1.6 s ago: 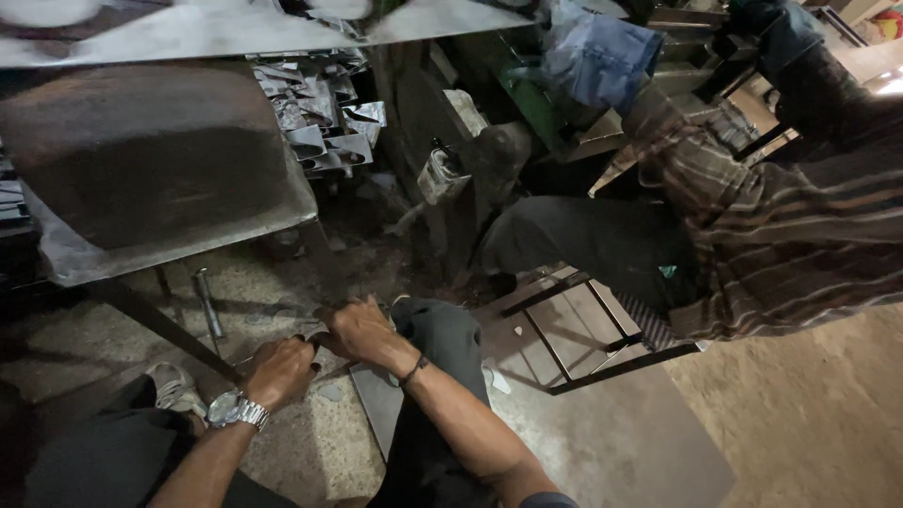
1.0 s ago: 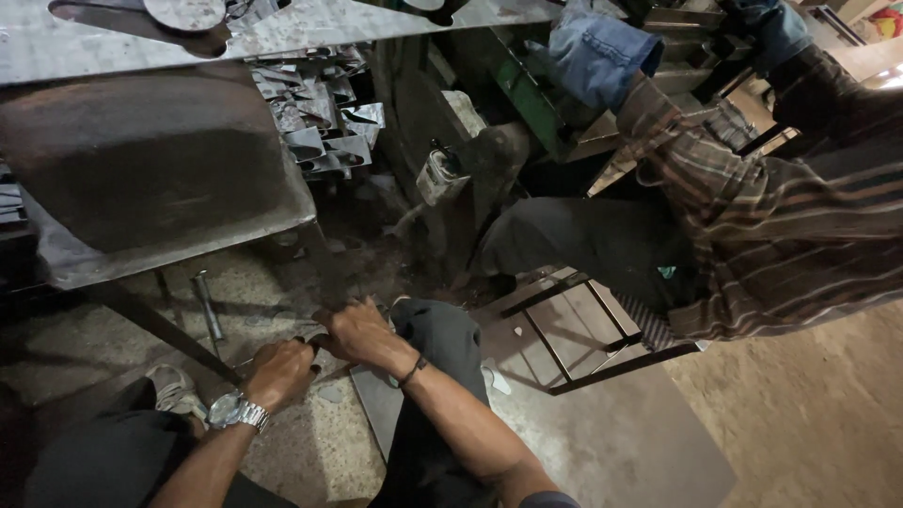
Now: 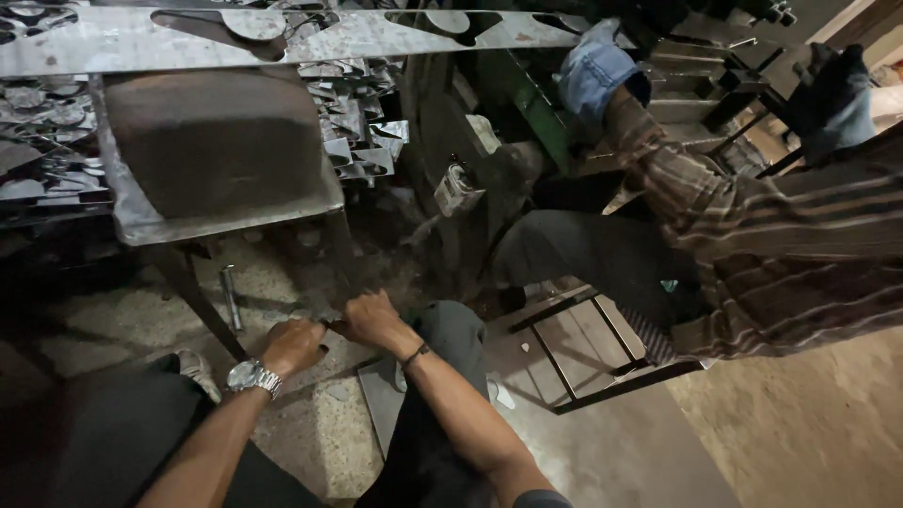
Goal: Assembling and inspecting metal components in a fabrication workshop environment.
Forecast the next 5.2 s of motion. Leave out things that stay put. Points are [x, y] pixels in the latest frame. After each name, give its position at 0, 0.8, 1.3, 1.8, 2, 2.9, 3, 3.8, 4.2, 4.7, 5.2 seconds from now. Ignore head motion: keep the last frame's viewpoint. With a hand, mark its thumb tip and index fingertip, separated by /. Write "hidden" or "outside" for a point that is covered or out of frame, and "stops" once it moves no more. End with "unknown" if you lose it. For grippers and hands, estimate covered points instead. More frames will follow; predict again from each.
left hand: [323, 352]/[314, 341] [315, 351]/[311, 338] [314, 350]/[306, 342] [314, 348]/[312, 337] [314, 349]/[309, 340] [342, 343]/[342, 346] [340, 344]/[340, 349] [338, 348]/[340, 349] [335, 350]/[339, 351] [334, 351]/[335, 356] [330, 349]/[329, 350]
right hand: [330, 329]/[355, 321] [340, 332]/[354, 322] [341, 331]/[357, 320] [333, 335]/[358, 326] [337, 333]/[359, 325] [333, 351]/[342, 330] [337, 349]/[349, 336] [337, 347]/[337, 331] [338, 342]/[334, 330] [350, 351]/[358, 338] [346, 345]/[351, 336]

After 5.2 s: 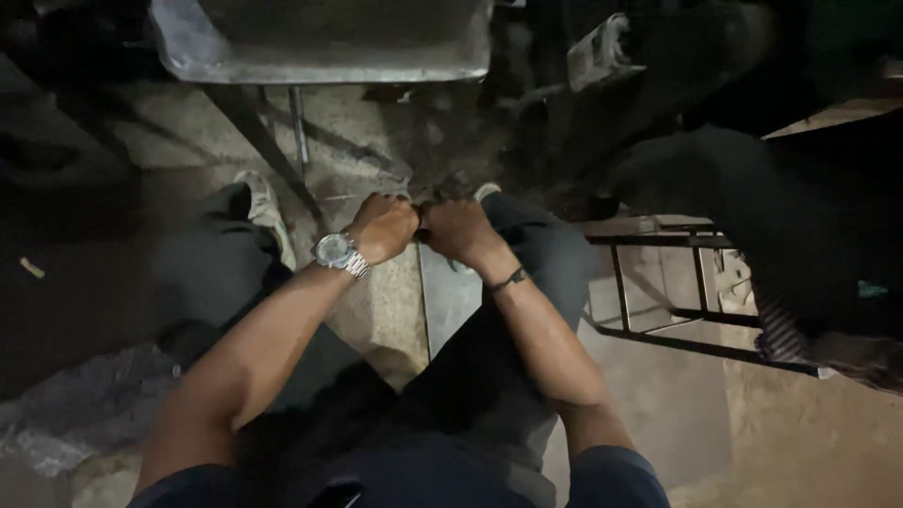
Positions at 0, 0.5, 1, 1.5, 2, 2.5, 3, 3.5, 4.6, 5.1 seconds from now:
left hand: [402, 228]/[399, 228] [383, 197]/[383, 185] [382, 189]/[377, 155] [384, 198]/[377, 171] [382, 203]/[379, 171] [380, 204]/[376, 176] [378, 205]/[370, 187] [378, 206]/[374, 185] [376, 217]/[373, 187] [376, 208]/[369, 186]

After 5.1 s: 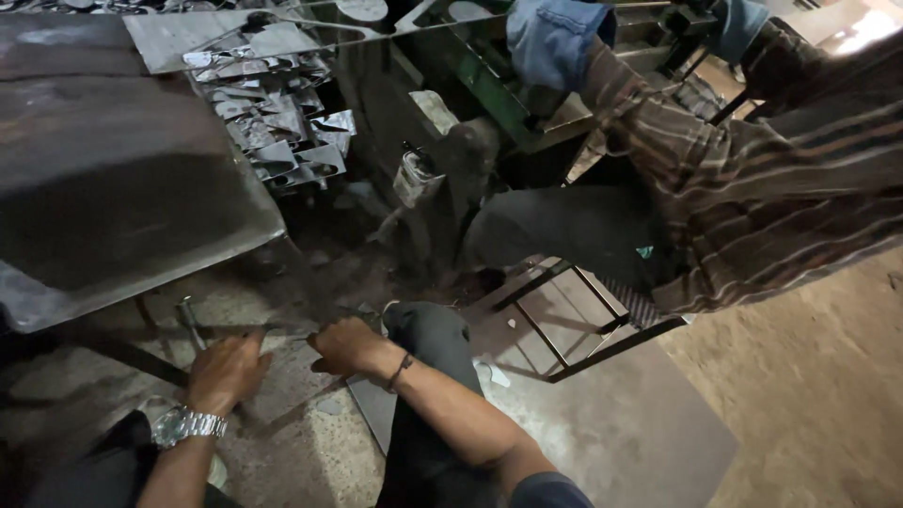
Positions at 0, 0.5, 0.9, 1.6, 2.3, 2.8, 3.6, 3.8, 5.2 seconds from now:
left hand: [270, 357]/[257, 342] [267, 357]/[256, 335] [266, 358]/[256, 339] [264, 357]/[257, 334] [267, 359]/[259, 342] [268, 357]/[263, 336] [265, 351]/[249, 323] [218, 371]/[206, 345] unknown
right hand: [314, 372]/[318, 348] [312, 370]/[316, 346] [311, 371]/[318, 348] [312, 371]/[317, 349] [314, 371]/[319, 350] [315, 370]/[320, 349] [339, 337]/[349, 330] [351, 260]/[352, 246] outside

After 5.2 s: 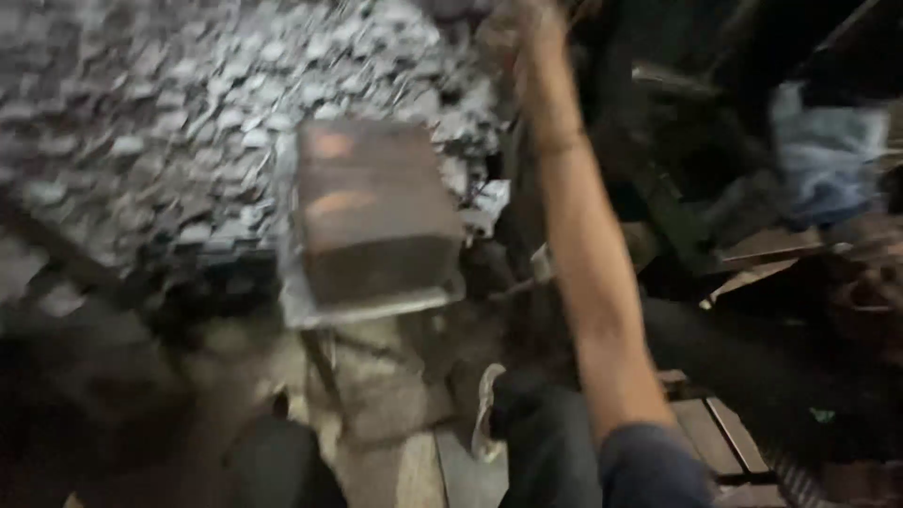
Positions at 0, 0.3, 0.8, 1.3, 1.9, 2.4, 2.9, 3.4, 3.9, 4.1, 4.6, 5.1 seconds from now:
flat dark metal tray: hidden hidden hidden hidden hidden [609, 180] [564, 187] [564, 186] [564, 184] [564, 185] [608, 189] hidden
stack of stamped metal blanks: hidden hidden hidden hidden hidden [679, 160] [679, 160] [629, 172] [624, 183] [619, 190] [628, 305] [629, 482]
right hand: [556, 16]/[543, 13] [510, 287]/[511, 275] [461, 377]/[466, 363] [472, 362]/[474, 350] [464, 371]/[459, 363] [477, 382]/[481, 373] [650, 215]/[699, 125] [644, 221]/[646, 139] [655, 205]/[633, 142] [646, 205]/[625, 152] [609, 322]/[652, 266] [615, 491]/[633, 475]

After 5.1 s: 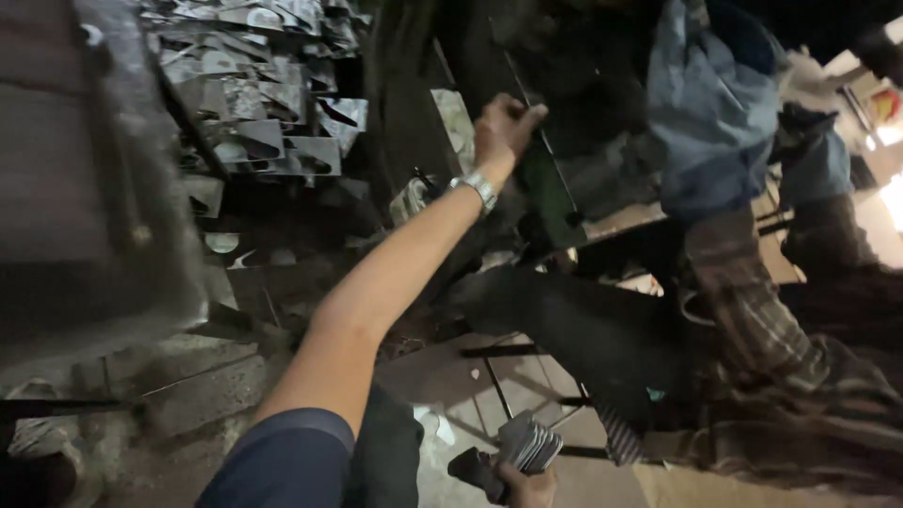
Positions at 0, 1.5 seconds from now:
stack of stamped metal blanks: [516, 452] outside
left hand: [547, 109]/[521, 111] outside
right hand: [503, 462]/[521, 439] outside

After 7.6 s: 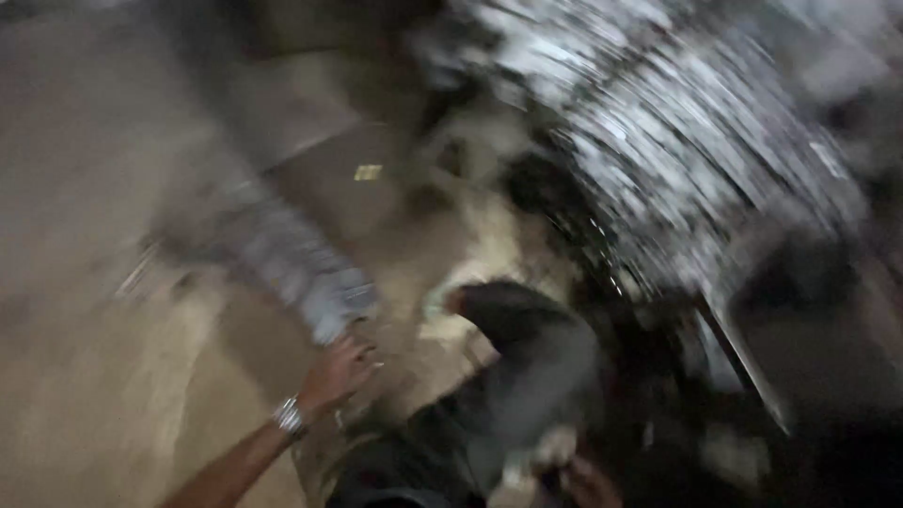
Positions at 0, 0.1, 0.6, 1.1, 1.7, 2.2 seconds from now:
left hand: [378, 368]/[372, 348] [402, 354]/[397, 333] [618, 475]/[646, 457] [637, 478]/[642, 459] [647, 460]/[658, 450] [636, 459]/[647, 448]
right hand: [553, 491]/[550, 476] [570, 466]/[570, 454] [599, 481]/[601, 457] [641, 470]/[649, 454] [656, 481]/[668, 461] [633, 467]/[649, 450]

